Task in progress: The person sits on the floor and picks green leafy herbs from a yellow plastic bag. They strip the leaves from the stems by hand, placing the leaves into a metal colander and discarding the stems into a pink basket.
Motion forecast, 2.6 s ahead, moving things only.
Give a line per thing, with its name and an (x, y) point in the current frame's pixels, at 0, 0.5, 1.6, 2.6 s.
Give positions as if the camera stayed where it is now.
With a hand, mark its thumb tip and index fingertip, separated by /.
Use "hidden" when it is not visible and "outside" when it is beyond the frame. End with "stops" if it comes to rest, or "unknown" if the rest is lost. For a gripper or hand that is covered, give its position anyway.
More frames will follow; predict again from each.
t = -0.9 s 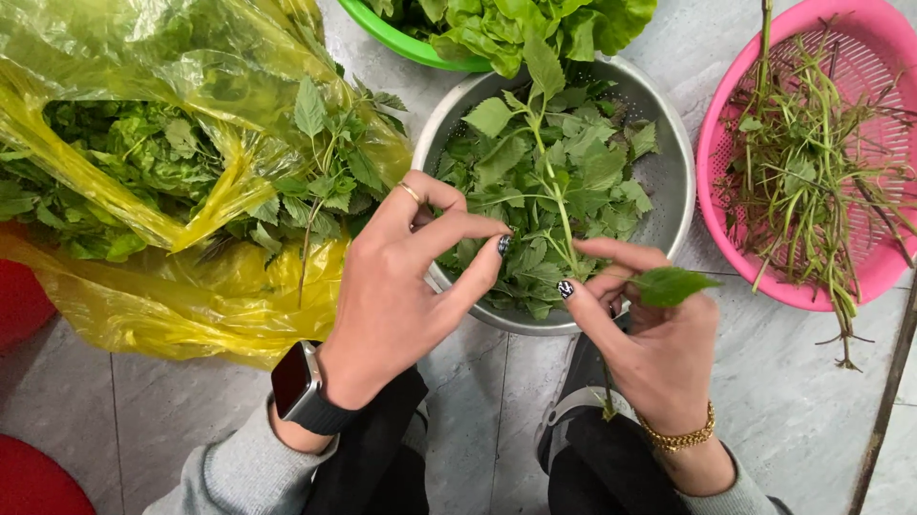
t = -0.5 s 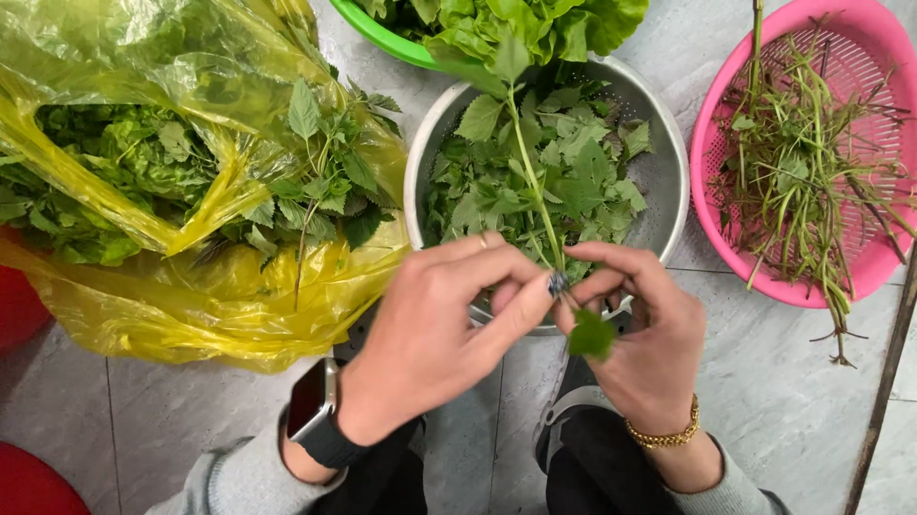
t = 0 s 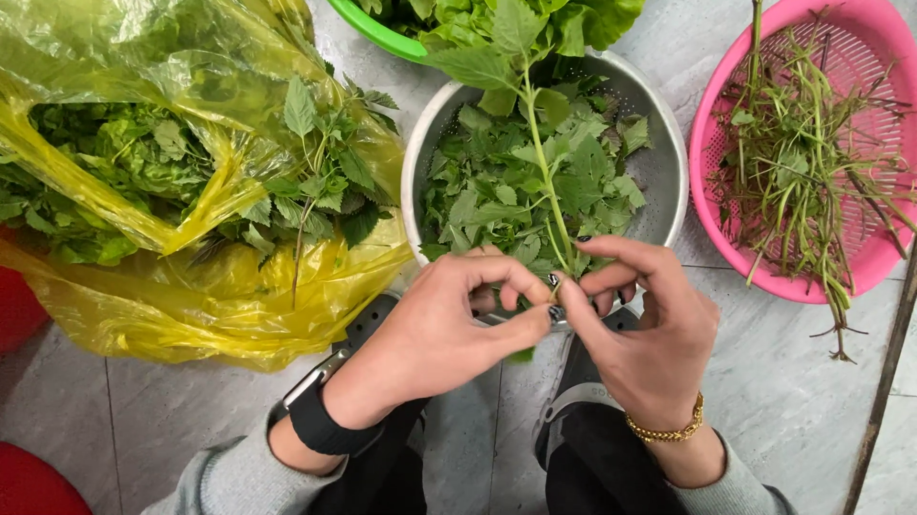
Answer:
leafy green herb sprig: (552, 195) (562, 191) (608, 218) (543, 238)
left hand: (544, 317)/(542, 324) (511, 278)/(525, 268) (536, 283)/(545, 270) (509, 271)/(516, 199)
right hand: (563, 272)/(587, 247) (564, 276)/(604, 220) (553, 287)/(563, 263) (535, 312)/(537, 295)

